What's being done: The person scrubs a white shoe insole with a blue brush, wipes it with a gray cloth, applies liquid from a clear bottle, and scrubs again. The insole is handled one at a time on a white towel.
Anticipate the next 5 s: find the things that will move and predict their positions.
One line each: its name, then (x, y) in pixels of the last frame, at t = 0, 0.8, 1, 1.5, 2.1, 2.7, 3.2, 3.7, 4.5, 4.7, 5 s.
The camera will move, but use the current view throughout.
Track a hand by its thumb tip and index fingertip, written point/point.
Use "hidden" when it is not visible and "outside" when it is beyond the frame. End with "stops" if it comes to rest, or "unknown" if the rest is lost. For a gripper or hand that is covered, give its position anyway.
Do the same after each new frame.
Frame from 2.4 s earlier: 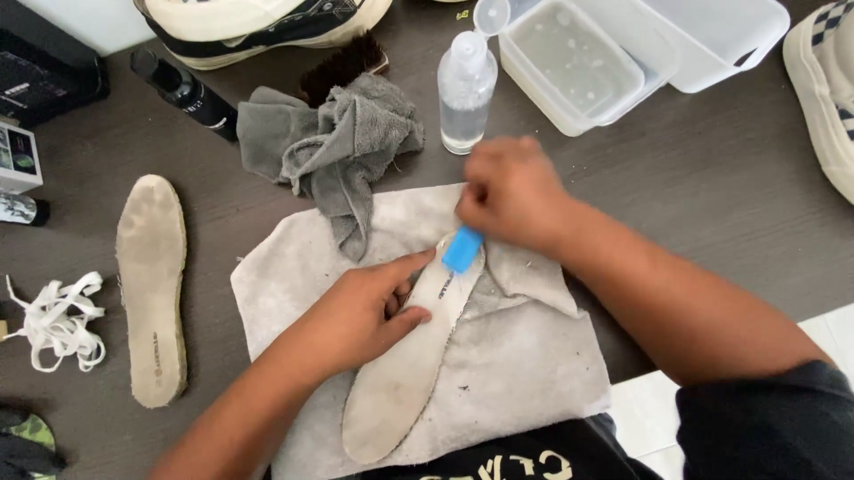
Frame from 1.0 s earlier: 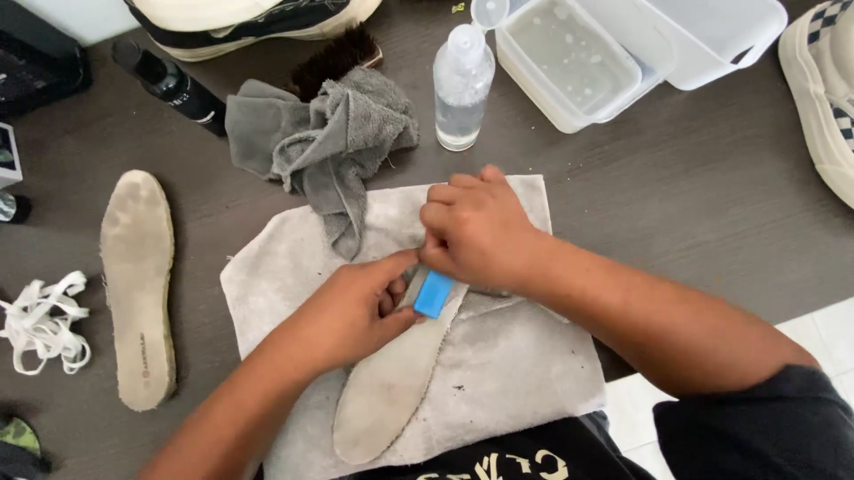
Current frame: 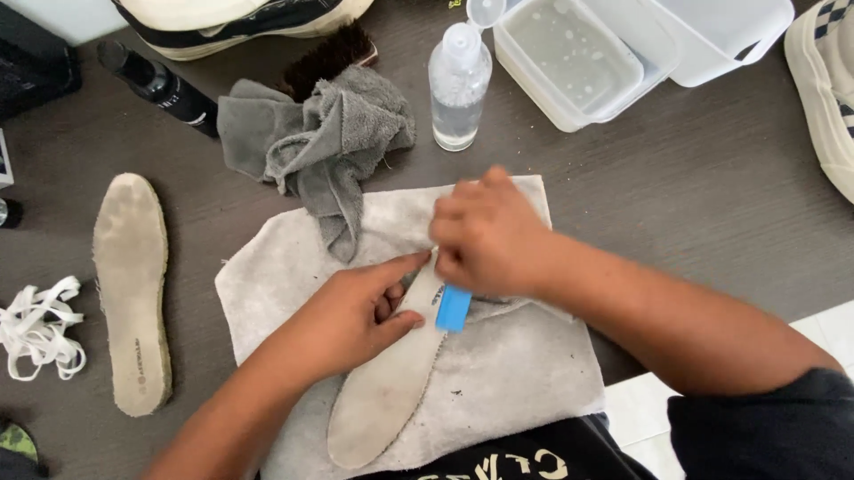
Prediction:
blue and red scrub brush: (455, 303) (459, 309) (459, 326) (460, 336) (473, 285) (471, 282) (470, 265) (466, 264) (441, 277) (451, 253) (516, 226)
left hand: (413, 315)/(424, 257) (414, 317)/(426, 256) (413, 317)/(424, 259) (413, 318)/(424, 261) (413, 314)/(427, 254) (414, 320)/(426, 258) (412, 317)/(426, 256) (414, 318)/(427, 259) (410, 324)/(410, 257) (411, 323)/(409, 260) (406, 322)/(417, 275)
right hand: (445, 248)/(461, 252) (444, 252)/(461, 259) (439, 274)/(456, 274) (438, 281)/(455, 284) (463, 222)/(485, 231) (464, 216)/(485, 219) (466, 206)/(487, 205) (463, 204)/(482, 207) (442, 215)/(456, 221) (456, 196)/(481, 200) (537, 156)/(540, 187)

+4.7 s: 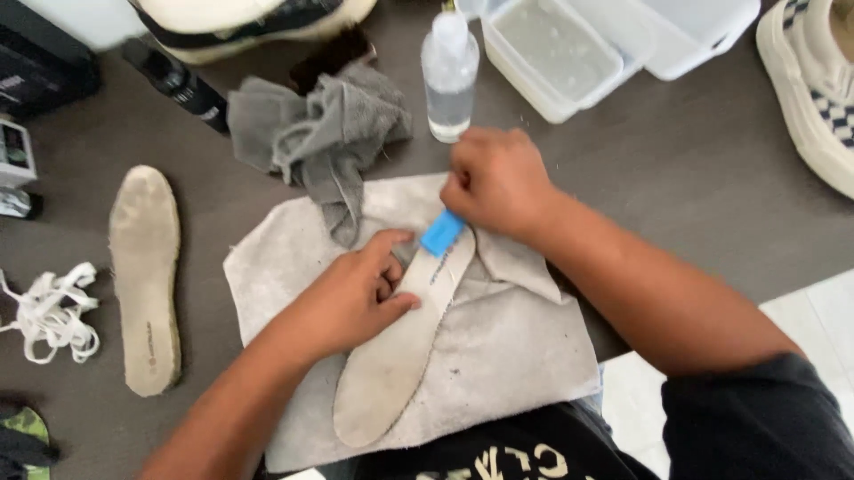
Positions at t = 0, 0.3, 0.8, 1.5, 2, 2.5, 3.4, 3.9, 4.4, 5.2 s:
white shoe insole: (400, 339) (397, 335) (402, 308) (297, 303) (349, 338) (366, 415) (355, 351) (337, 349) (343, 353) (388, 304)
blue and red scrub brush: (446, 229) (504, 196) (524, 173) hidden hidden (496, 198) (496, 198) hidden hidden (522, 181)
gray cloth: (322, 135) (322, 135) (322, 135) (322, 135) (299, 122) (366, 308) (364, 203) (266, 82) (337, 147) (337, 147)
left hand: (410, 298)/(407, 240) (405, 295)/(415, 253) (396, 276)/(399, 234) (270, 271)/(255, 229) (332, 298)/(327, 269) (337, 352)/(339, 289) (338, 357)/(315, 270) (327, 348)/(341, 296) (330, 346)/(346, 288) (381, 273)/(395, 264)
right hand: (452, 181)/(475, 184) (524, 137)/(528, 167) (553, 176)/(554, 181) (373, 211)/(350, 121) (361, 124)/(318, 69) (365, 345)/(320, 290) (361, 148)/(370, 135) (265, 40)/(279, 1) (377, 156)/(356, 120) (537, 204)/(537, 175)

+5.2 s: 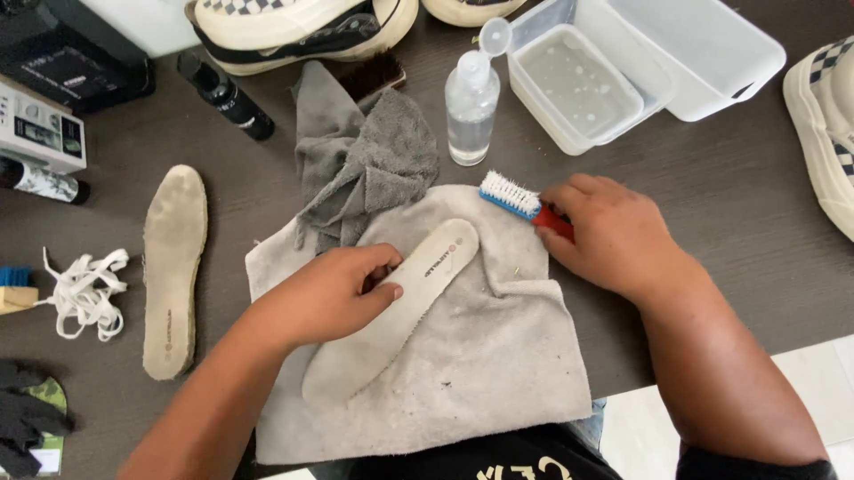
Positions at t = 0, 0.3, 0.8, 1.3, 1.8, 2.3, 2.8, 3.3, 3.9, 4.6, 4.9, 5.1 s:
white shoe insole: (392, 313) (425, 290) (425, 290) (413, 315) (437, 329) (433, 333) stops
blue and red scrub brush: (531, 208) (534, 204) (543, 176) (526, 183) (490, 266) (470, 323) (499, 268) (490, 296) (479, 303) (497, 251) (498, 249) (471, 310)
left hand: (388, 283)/(402, 276) (413, 273)/(420, 264) (413, 269)/(421, 261) (410, 285)/(421, 273) (455, 338)/(461, 257) (445, 341)/(458, 262) (457, 348)/(460, 257) (457, 351)/(459, 257) (456, 352)/(458, 257) (452, 348)/(452, 257) stops
right hand: (546, 231)/(548, 203) (547, 228)/(552, 198) (549, 208)/(548, 199) (551, 210)/(554, 189) (503, 224)/(521, 229) (472, 272)/(474, 277) (517, 219)/(527, 226) (489, 249)/(493, 251) (477, 262)/(486, 262) (512, 206)/(530, 216) (511, 204)/(528, 214) (465, 269)/(481, 273)

